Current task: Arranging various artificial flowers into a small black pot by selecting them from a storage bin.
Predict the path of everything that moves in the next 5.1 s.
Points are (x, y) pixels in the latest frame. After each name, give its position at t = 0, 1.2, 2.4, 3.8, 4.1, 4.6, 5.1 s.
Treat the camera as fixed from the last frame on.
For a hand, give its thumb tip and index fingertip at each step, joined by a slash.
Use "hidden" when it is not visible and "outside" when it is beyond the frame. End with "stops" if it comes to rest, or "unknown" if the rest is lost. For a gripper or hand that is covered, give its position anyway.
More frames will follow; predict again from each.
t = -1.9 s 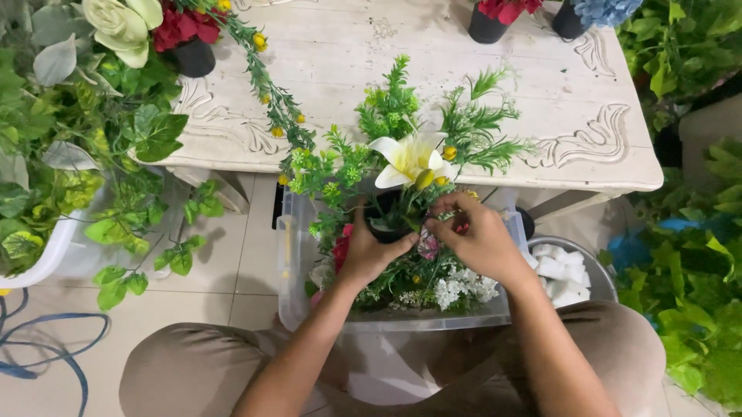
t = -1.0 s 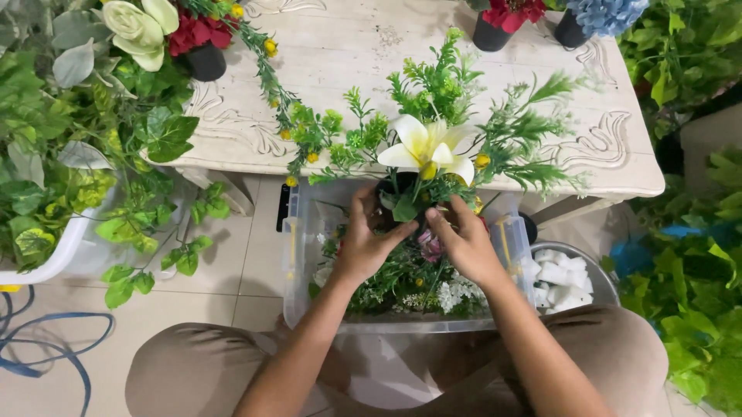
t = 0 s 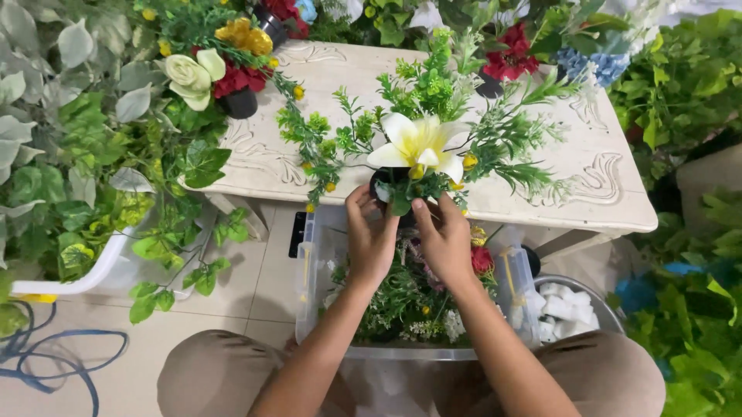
black pot with white lily and greenery: (408, 171) (347, 44) (380, 21) (382, 25) (391, 21) (362, 25) (367, 30)
left hand: (397, 195)/(374, 184) (347, 72)/(330, 76) (369, 41)/(353, 35) (355, 49)/(341, 52) (371, 38)/(360, 36) (362, 37)/(349, 53) (357, 52)/(346, 56)
right hand: (418, 205)/(420, 201) (360, 72)/(365, 82) (378, 40)/(381, 53) (375, 69)/(386, 66) (397, 49)/(410, 49) (373, 70)/(396, 37) (370, 69)/(385, 47)

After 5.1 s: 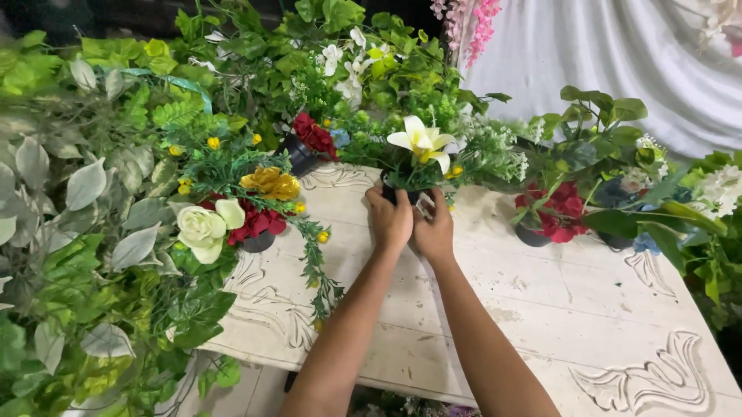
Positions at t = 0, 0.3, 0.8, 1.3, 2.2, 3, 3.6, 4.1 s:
black pot with white lily and greenery: (410, 168) (399, 170) (386, 191) (380, 259) (483, 322) (493, 346) (495, 332) (497, 335)
left hand: (399, 190)/(384, 190) (396, 196)/(369, 188) (385, 217)/(360, 210) (388, 285)/(360, 276) (462, 350)/(440, 325) (461, 360)/(434, 324) (467, 348)/(445, 316) (470, 354)/(453, 322)
right hand: (412, 208)/(429, 184) (414, 188)/(424, 182) (402, 213)/(407, 202) (406, 284)/(409, 264) (491, 349)/(503, 327) (513, 389)/(515, 363) (547, 379)/(565, 359) (520, 383)/(532, 352)

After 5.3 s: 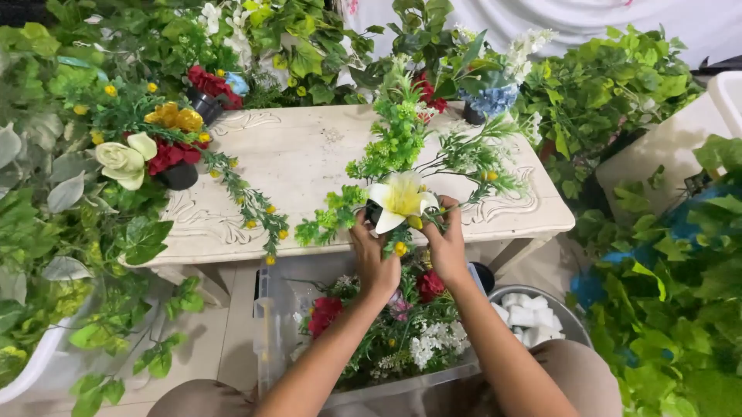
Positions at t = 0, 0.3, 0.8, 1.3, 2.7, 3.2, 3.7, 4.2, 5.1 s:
black pot with white lily and greenery: (395, 212) (448, 197) (529, 185) (539, 169) (539, 158) (528, 165) (477, 193) (390, 214) (378, 225)
left hand: (388, 229)/(368, 210) (440, 221)/(422, 190) (515, 204)/(500, 179) (528, 186)/(514, 163) (517, 180)/(521, 154) (512, 191)/(506, 168) (469, 223)/(458, 194) (391, 236)/(365, 207) (396, 249)/(364, 225)
right hand: (424, 221)/(436, 201) (471, 215)/(493, 198) (528, 197)/(562, 195) (537, 178)/(567, 181) (545, 165)/(565, 164) (529, 173)/(554, 172) (482, 211)/(503, 202) (406, 232)/(420, 213) (410, 244)/(413, 224)

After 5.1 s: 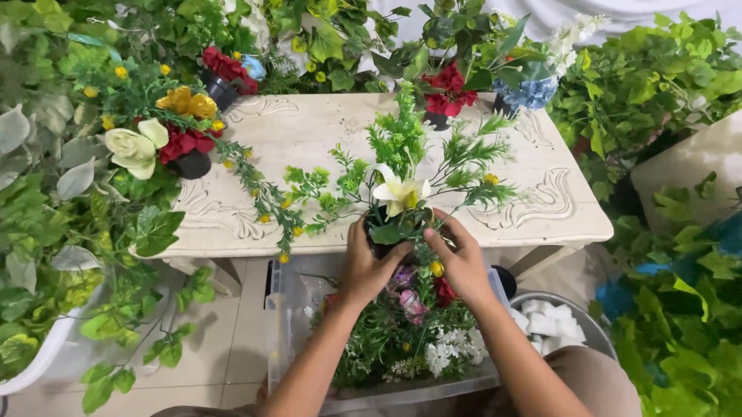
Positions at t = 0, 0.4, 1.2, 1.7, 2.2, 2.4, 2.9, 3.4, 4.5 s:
black pot with white lily and greenery: (395, 214) (391, 221) (405, 226) (405, 234) (402, 225) (400, 223) (406, 223) stops
left hand: (413, 240)/(381, 214) (406, 251)/(388, 225) (438, 263)/(407, 241) (440, 268)/(397, 240) (435, 247)/(381, 215) (432, 249)/(381, 215) (440, 259)/(395, 227) (438, 258)/(398, 224) (438, 258)/(391, 228)
right hand: (428, 235)/(431, 215) (439, 237)/(435, 208) (444, 232)/(451, 232) (423, 240)/(442, 244) (438, 227)/(441, 219) (447, 233)/(446, 218) (454, 242)/(463, 220) (444, 237)/(452, 221) (435, 251)/(433, 246)

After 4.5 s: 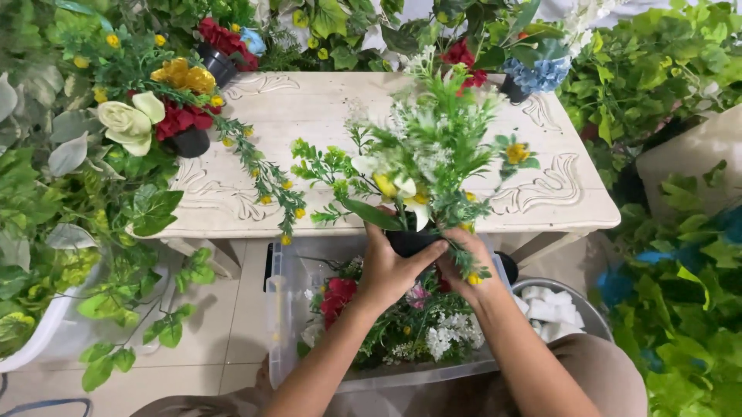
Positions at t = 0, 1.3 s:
left hand: (452, 250)/(402, 217) (432, 243)/(376, 202)
right hand: (445, 242)/(444, 236) (435, 230)/(439, 193)

